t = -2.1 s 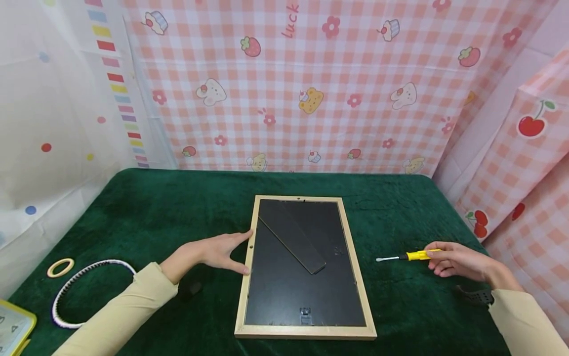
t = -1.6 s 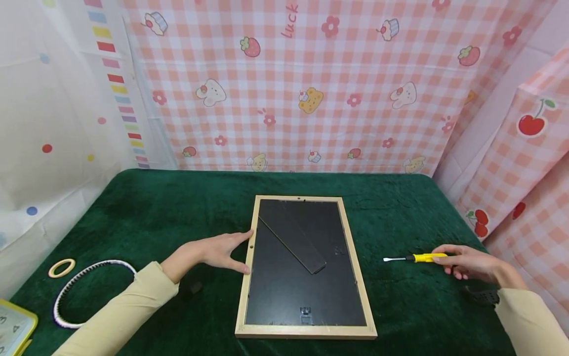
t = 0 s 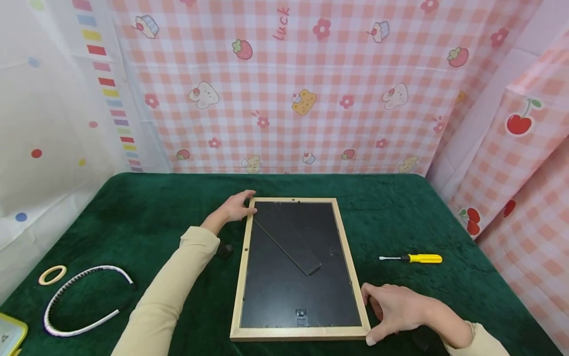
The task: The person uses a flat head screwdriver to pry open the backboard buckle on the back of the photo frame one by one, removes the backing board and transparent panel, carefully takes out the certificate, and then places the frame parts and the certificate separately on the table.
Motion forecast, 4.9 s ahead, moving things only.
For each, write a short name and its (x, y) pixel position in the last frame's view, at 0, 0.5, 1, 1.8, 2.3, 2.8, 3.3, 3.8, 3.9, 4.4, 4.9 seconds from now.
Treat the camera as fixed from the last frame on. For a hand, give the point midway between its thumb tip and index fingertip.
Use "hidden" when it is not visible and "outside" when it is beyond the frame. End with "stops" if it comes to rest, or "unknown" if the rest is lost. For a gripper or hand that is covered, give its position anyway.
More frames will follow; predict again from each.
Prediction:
wooden photo frame: (298, 264) (293, 256) (291, 267) (289, 280) stops
black backing board with stand: (298, 262) (293, 255) (291, 267) (289, 279) stops
left hand: (256, 199) (239, 204) (223, 223) (204, 283) (215, 244) (223, 244) (222, 247) (223, 225) (226, 224) (229, 230) (229, 230)
right hand: (362, 312) (367, 286) (368, 273) (354, 233) (349, 229) (347, 231) (346, 231) (308, 250) (298, 261) (289, 266) (289, 266)

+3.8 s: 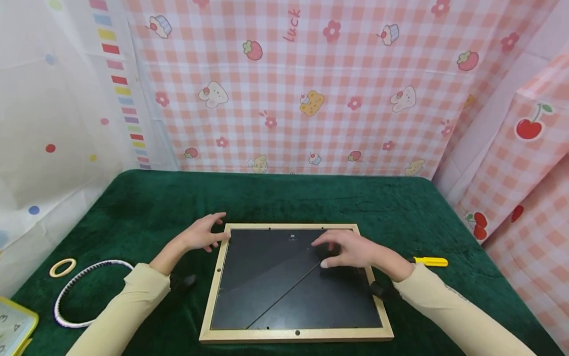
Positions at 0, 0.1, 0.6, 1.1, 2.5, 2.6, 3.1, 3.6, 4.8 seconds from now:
black backing board with stand: (295, 278) (295, 278) (296, 278) (296, 278) (295, 278) (295, 278) (306, 266) (314, 274) (315, 274)
right hand: (314, 250) (304, 260) (295, 265) (295, 265) (293, 264) (293, 264) (302, 252) (312, 259) (370, 228)

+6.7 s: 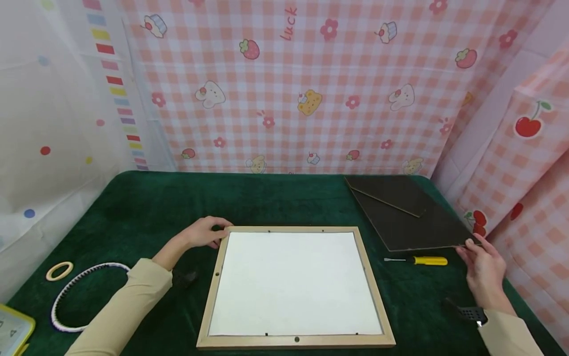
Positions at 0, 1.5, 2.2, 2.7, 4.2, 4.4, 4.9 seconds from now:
pink-bordered paper certificate: (294, 282) (294, 282) (294, 282) (294, 282) (294, 282) (293, 270) (294, 268)
right hand: (461, 232) (429, 230) (319, 268) (262, 317) (220, 331) (224, 331) (223, 312)

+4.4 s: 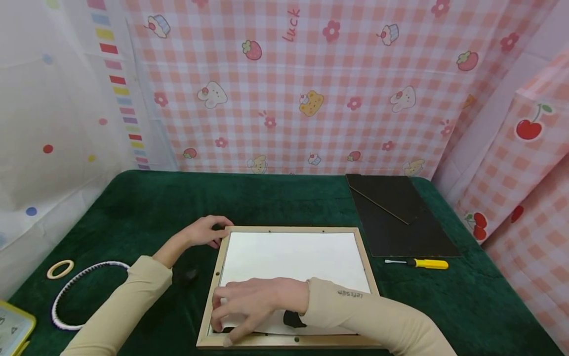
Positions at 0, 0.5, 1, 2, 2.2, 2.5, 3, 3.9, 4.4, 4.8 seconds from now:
pink-bordered paper certificate: (295, 269) (296, 267) (308, 260) (347, 250) (362, 247) (388, 247) (401, 239) (327, 189) (299, 194) (294, 199)
right hand: (224, 330) (224, 311) (245, 274) (375, 222) (397, 225) (428, 230) (462, 232) (377, 205) (344, 204) (336, 206)

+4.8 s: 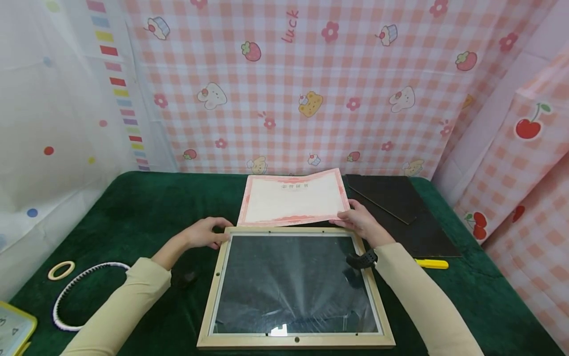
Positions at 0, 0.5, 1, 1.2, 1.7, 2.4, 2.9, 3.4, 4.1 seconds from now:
left hand: (234, 230) (234, 230) (234, 230) (233, 230) (234, 230) (229, 232) (230, 220) (230, 219) (231, 214)
right hand: (336, 207) (340, 207) (333, 205) (310, 222) (270, 316) (264, 337) (265, 338) (243, 325) (219, 321)

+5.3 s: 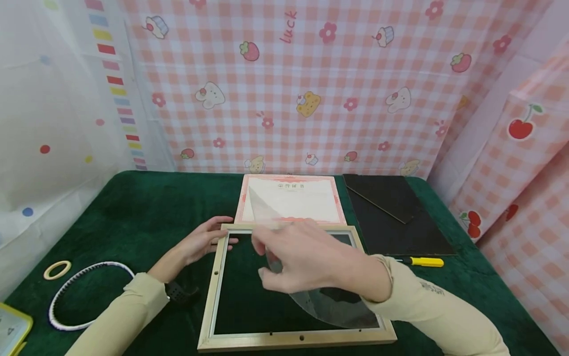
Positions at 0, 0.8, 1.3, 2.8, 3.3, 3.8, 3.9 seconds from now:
transparent plastic panel: (307, 265) (321, 259) (371, 228) (384, 208) (359, 208) (327, 209) (320, 208)
left hand: (232, 222) (231, 226) (231, 226) (232, 230) (229, 244) (221, 282) (219, 289)
right hand: (261, 259) (292, 225) (382, 190) (455, 191) (422, 198) (385, 200) (378, 200)

